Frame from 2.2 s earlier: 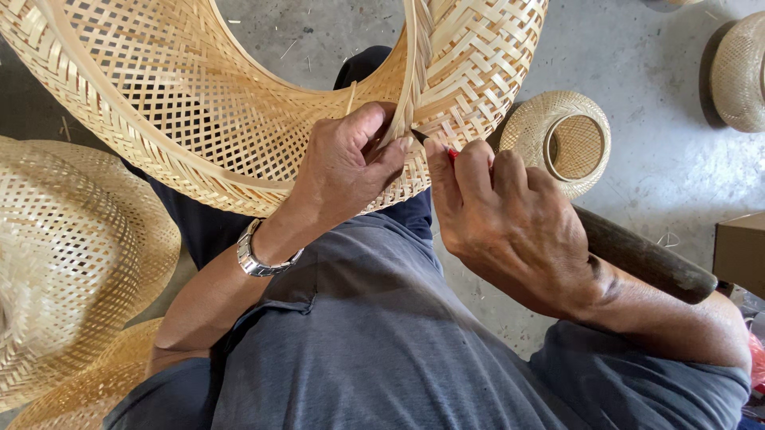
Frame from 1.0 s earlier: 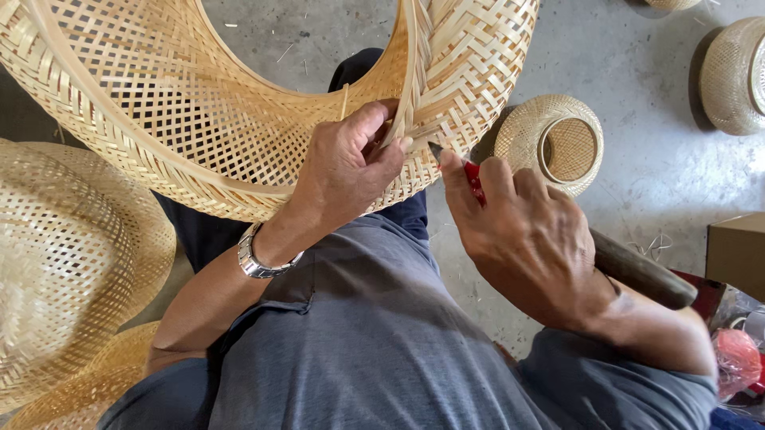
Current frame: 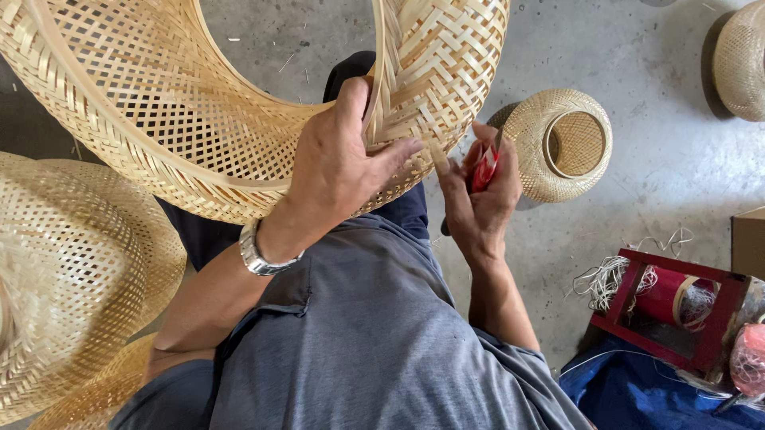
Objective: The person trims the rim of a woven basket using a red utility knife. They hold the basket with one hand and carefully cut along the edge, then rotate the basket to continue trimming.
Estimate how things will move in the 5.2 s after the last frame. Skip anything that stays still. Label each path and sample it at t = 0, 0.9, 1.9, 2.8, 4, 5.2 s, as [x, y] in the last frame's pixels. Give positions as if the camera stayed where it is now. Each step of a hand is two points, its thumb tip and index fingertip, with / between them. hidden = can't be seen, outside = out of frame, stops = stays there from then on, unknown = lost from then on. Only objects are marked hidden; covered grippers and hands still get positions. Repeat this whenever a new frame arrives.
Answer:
large woven bamboo basket: [251, 86] [244, 75] [240, 72] [242, 90] stops
red knife with wooden handle: [480, 173] [466, 165] [451, 157] [449, 185] [446, 164] [442, 157]
left hand: [422, 143]/[382, 99] [405, 121]/[374, 128] [399, 110]/[401, 71] [374, 123]/[388, 82] [395, 119]/[402, 91] [394, 122]/[401, 90]
right hand: [445, 162]/[475, 132] [421, 158]/[492, 90] [410, 153]/[466, 96] [459, 160]/[446, 148] [419, 170]/[444, 132] [421, 165]/[434, 126]

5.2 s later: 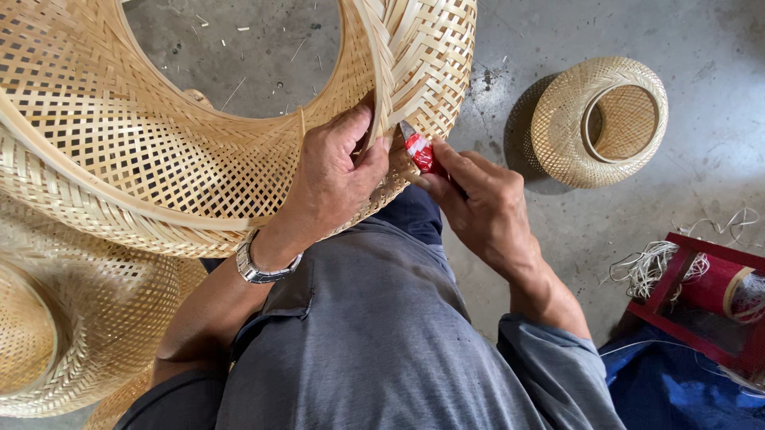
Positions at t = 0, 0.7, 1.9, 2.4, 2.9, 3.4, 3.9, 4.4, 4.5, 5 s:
red knife with wooden handle: [442, 173] [440, 175] [434, 185] [453, 171] [474, 181] [491, 191] [521, 192] [450, 170] [447, 170] [463, 178]
left hand: [387, 138]/[394, 102] [389, 138]/[395, 103] [390, 140]/[395, 81] [391, 133]/[384, 131] [399, 135]/[398, 130] [404, 137]/[404, 128] [401, 136]/[401, 130] [397, 130]/[396, 123] [397, 131]/[396, 124] [395, 131]/[394, 114]
right hand: [419, 182]/[434, 139] [424, 180]/[425, 147] [390, 196]/[408, 119] [426, 170]/[449, 119] [430, 177]/[456, 124] [439, 178]/[465, 124] [449, 177]/[463, 121] [415, 173]/[434, 118] [415, 172]/[431, 118] [431, 174]/[447, 121]

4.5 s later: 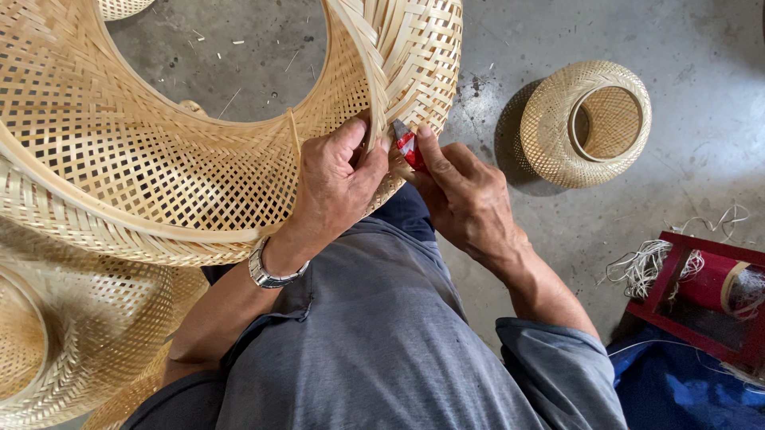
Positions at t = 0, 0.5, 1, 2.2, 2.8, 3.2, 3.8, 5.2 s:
large woven bamboo basket: [215, 122] [213, 122] [214, 121] [216, 121] [195, 81] [195, 72] [213, 50] [193, 32]
red knife with wooden handle: [438, 173] [453, 180] [454, 178] [440, 186] [446, 161] [431, 151] [428, 163] [420, 160]
left hand: [387, 138]/[386, 132] [385, 138]/[384, 123] [385, 141]/[385, 115] [392, 153]/[392, 101] [381, 169]/[400, 138] [387, 168]/[411, 159] [411, 180]/[422, 158] [352, 72]/outside
right hand: [407, 177]/[418, 124] [422, 178]/[434, 127] [422, 178]/[424, 132] [399, 182]/[412, 115] [404, 157]/[432, 70] [388, 155]/[415, 60] [402, 143]/[428, 88] [354, 160]/[379, 68]

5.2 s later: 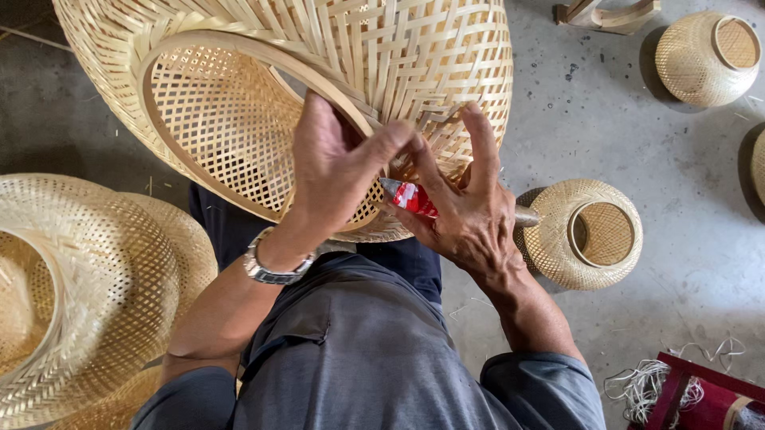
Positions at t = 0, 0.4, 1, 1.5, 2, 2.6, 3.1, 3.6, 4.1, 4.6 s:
large woven bamboo basket: [293, 96] [290, 99] [288, 109] [290, 109] [291, 110] [301, 88] [285, 66] [213, 60] [247, 63] [290, 64]
red knife with wooden handle: [442, 205] [437, 210] [476, 175] [477, 168] [477, 172] [492, 175] [458, 187] [455, 125] [456, 109] [477, 128]
left hand: [407, 130]/[375, 78] [394, 126]/[356, 85] [404, 150]/[364, 99] [405, 157]/[360, 96] [405, 169]/[372, 113] [376, 85]/[372, 67] [394, 69]/[389, 55] [376, 138]/[360, 136] [392, 180]/[383, 174] [405, 187]/[398, 171]
right hand: [386, 203]/[417, 132] [391, 208]/[411, 148] [429, 160]/[497, 98] [425, 155]/[493, 93] [425, 158]/[491, 98] [439, 164]/[507, 102] [423, 172]/[469, 119] [407, 111]/[459, 45] [395, 113]/[470, 25] [425, 128]/[498, 44]

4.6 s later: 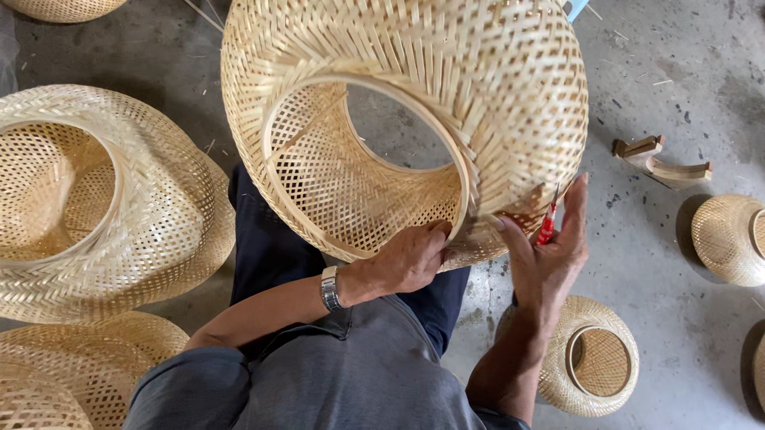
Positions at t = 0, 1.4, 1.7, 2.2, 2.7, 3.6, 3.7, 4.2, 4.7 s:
large woven bamboo basket: [404, 113] [423, 104] [440, 120] [436, 163] [388, 159] [347, 92] [349, 95] [380, 127] [403, 129]
red knife with wooden handle: [544, 233] [459, 253] [520, 248] [543, 241] [539, 230] [505, 226] [503, 226] [477, 237] [474, 249]
left hand: [448, 251]/[448, 235] [272, 67]/[348, 46] [273, 91]/[313, 89] [287, 114]/[320, 105] [283, 119]/[314, 113] [284, 125]/[314, 117] [281, 128]/[311, 118] [281, 133]/[309, 121] [278, 137]/[304, 121]
right hand: [497, 213]/[588, 175] [517, 198]/[497, 177] [576, 208]/[541, 208] [577, 205]/[555, 221] [556, 194]/[536, 207] [499, 205]/[506, 190] [496, 212]/[492, 207] [492, 223]/[480, 224] [500, 222]/[478, 220]

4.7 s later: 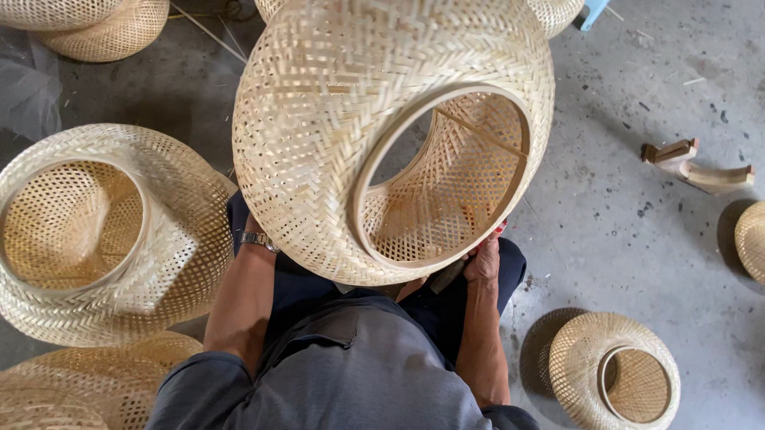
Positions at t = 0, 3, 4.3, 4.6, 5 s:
large woven bamboo basket: [394, 134] outside hidden hidden hidden
red knife with wooden handle: [476, 253] [459, 234] [510, 234] [519, 224] [529, 220]
stack of round woven baskets: [84, 21] [84, 21] [151, 223] [158, 228] [162, 247]
right hand: [502, 224]/[480, 224] [454, 201]/[444, 200] [487, 221]/[489, 224] [493, 212]/[495, 216] [499, 205]/[500, 210]

